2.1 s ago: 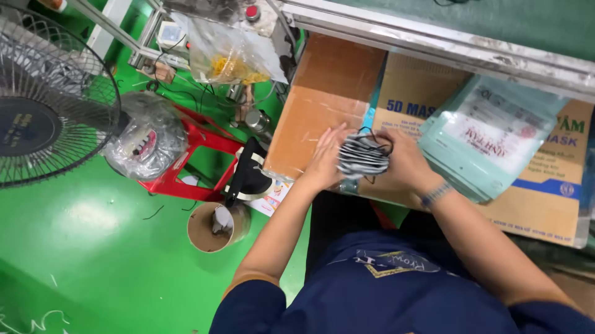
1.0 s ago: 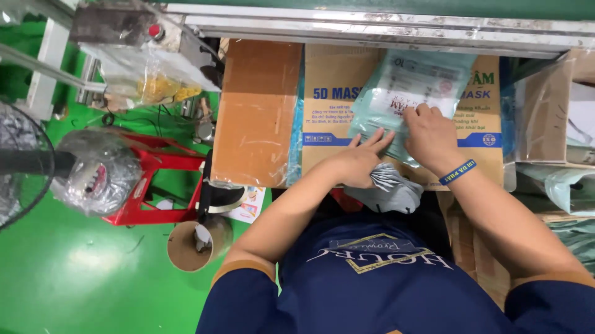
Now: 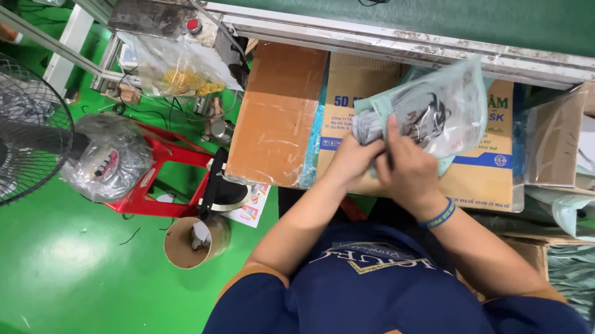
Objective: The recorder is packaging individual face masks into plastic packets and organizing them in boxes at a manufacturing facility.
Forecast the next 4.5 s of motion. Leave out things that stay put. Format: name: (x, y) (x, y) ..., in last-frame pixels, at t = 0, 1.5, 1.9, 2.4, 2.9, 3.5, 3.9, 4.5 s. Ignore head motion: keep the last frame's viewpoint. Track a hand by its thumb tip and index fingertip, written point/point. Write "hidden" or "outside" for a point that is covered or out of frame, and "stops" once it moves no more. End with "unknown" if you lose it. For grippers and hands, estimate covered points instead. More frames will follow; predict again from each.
stack of grey masks: (400, 121) outside outside hidden hidden hidden hidden hidden
mint-green plastic packet: (428, 111) outside outside hidden hidden hidden hidden hidden
stack of grey masks: hidden outside (430, 9) (330, 127) (330, 139) (343, 155) (367, 175) (407, 167)
mint-green plastic packet: hidden (442, 111) (442, 111) (442, 111) (442, 111) (442, 111) (430, 107) (444, 102)
left hand: (386, 142)/(388, 130) outside (428, 47)/(415, 31) (318, 149)/(311, 115) (325, 165)/(317, 129) (331, 185)/(329, 138) (358, 178)/(366, 147) (387, 165)/(398, 146)
right hand: (388, 153)/(397, 116) (547, 41)/(567, 20) (384, 87)/(409, 38) (342, 161)/(339, 105) (328, 162)/(329, 121) (344, 185)/(344, 155) (411, 149)/(419, 145) (437, 129)/(420, 125)

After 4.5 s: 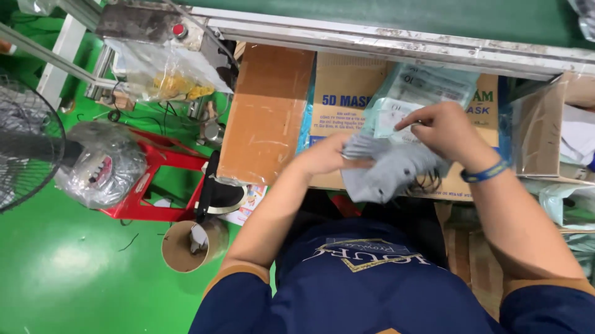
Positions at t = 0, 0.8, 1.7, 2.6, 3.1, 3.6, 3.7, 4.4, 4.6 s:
stack of grey masks: (390, 169) (391, 125) (409, 109) (392, 200) (423, 179) (560, 71) (581, 29) (565, 19) (565, 19)
mint-green plastic packet: (423, 104) (415, 117) (407, 110) (392, 194) (425, 169) (566, 42) (587, 4) (567, 14) (567, 14)
stack of grey masks: outside outside outside outside outside outside outside (388, 90) (365, 172)
left hand: (371, 168)/(381, 148) (373, 149)/(372, 131) (382, 133)/(391, 122) (375, 186)/(373, 176) (393, 166)/(383, 158) (401, 34)/outside (353, 4)/outside (393, 88)/(386, 83) (356, 176)/(353, 134)
right hand: (418, 131)/(402, 127) (376, 163)/(381, 126) (377, 160)/(378, 131) (414, 186)/(417, 175) (470, 155)/(464, 151) (568, 47)/(567, 58) (578, 33)/(592, 28) (387, 115)/(393, 92) (375, 181)/(372, 159)

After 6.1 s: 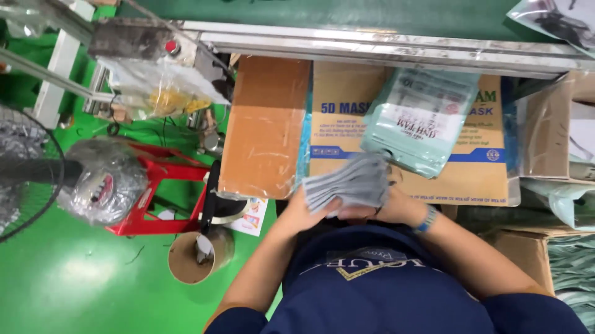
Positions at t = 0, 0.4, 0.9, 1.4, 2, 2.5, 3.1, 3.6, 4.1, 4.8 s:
stack of grey masks: (349, 184) (381, 184) (403, 187) (365, 141) (377, 141) (404, 144) (397, 229) (394, 215) outside hidden
mint-green plastic packet: (420, 116) (420, 98) (433, 113) (416, 128) (413, 122) (396, 151) (393, 216) (391, 205) outside hidden
stack of grey masks: outside outside outside outside outside outside outside outside outside (334, 99)
left hand: (340, 204)/(340, 172) (366, 188)/(384, 140) (390, 187)/(401, 163) (366, 140)/(366, 132) (383, 152)/(387, 139) (397, 161)/(409, 161) (377, 216)/(374, 191) (372, 194)/(366, 186) (332, 3)/outside (351, 114)/(340, 112)
right hand: (350, 203)/(347, 181) (402, 147)/(404, 144) (404, 125)/(398, 122) (367, 149)/(368, 122) (385, 163)/(383, 129) (385, 184)/(378, 167) (402, 199)/(398, 185) (423, 180)/(418, 178) (554, 44)/(584, 13) (350, 123)/(359, 101)

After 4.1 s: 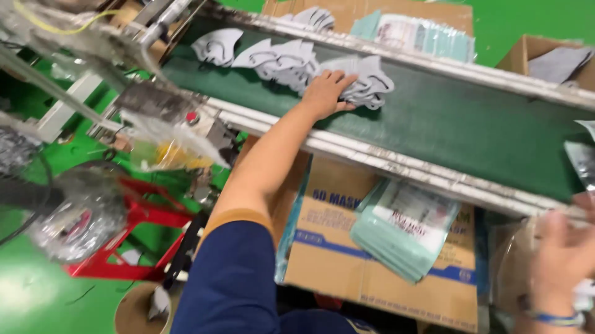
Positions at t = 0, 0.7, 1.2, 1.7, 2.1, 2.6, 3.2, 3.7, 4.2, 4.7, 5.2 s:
stack of grey masks: (358, 82) (330, 234) (285, 284) (292, 266) (309, 288) (351, 317) outside (362, 300) outside outside outside
mint-green plastic packet: (407, 223) (407, 223) (407, 223) (407, 223) (407, 223) (412, 222) (425, 237) (419, 255) (365, 312) outside (371, 313)
left hand: (352, 108)/(355, 78) (351, 220)/(341, 211) (308, 270)/(314, 222) (307, 260)/(304, 224) (309, 288)/(309, 231) (337, 278)/(361, 233) (376, 289)/(395, 264) (363, 245)/(365, 231) (357, 301)/(373, 287) (352, 316)/(345, 272) (358, 298)/(363, 284)
right hand: (543, 211)/(570, 196) (348, 223)/(360, 204) (322, 251)/(326, 220) (326, 260)/(330, 236) (330, 277)/(331, 242) (398, 243)/(403, 243) (415, 228)/(405, 220) (369, 257)/(379, 229) (346, 329)/(344, 289) (375, 306)/(371, 294) (408, 294)/(404, 283)

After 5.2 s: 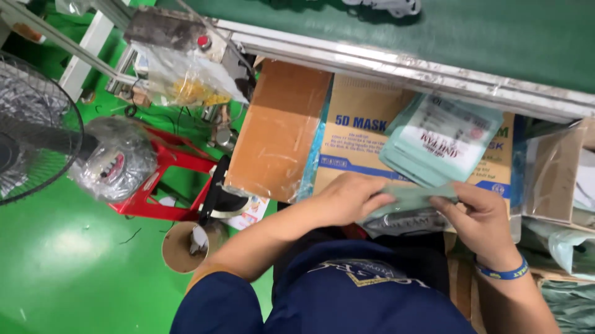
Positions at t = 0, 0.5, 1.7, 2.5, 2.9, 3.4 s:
stack of grey masks: hidden outside (363, 138) (334, 135) (331, 152) (329, 176)
left hand: (391, 202)/(396, 190) outside (362, 146)/(360, 111) (336, 156)/(339, 132) (328, 175)/(320, 115) (328, 180)/(328, 151)
right hand: (442, 198)/(438, 189) outside (378, 154)/(380, 136) (346, 147)/(369, 94) (341, 169)/(343, 149) (341, 185)/(335, 170)

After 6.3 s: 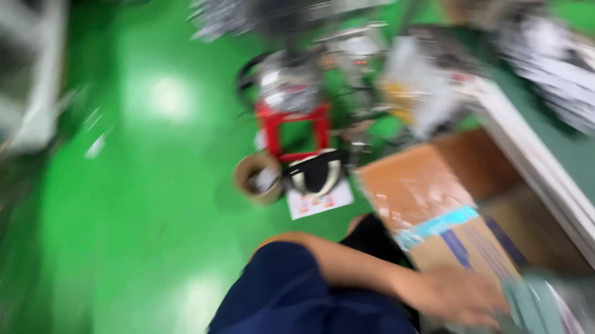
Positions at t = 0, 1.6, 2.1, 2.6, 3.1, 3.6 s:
stack of grey masks: hidden (419, 326) outside outside stops
mint-green plastic packet: (544, 306) (445, 330) outside outside stops
stack of grey masks: (558, 79) (558, 79) (558, 79) (558, 79) (540, 122) (510, 250)
left hand: (488, 328)/(506, 315) (452, 316)/(456, 308) (499, 262)/(492, 254) outside outside outside
right hand: (514, 320)/(514, 311) outside outside unknown

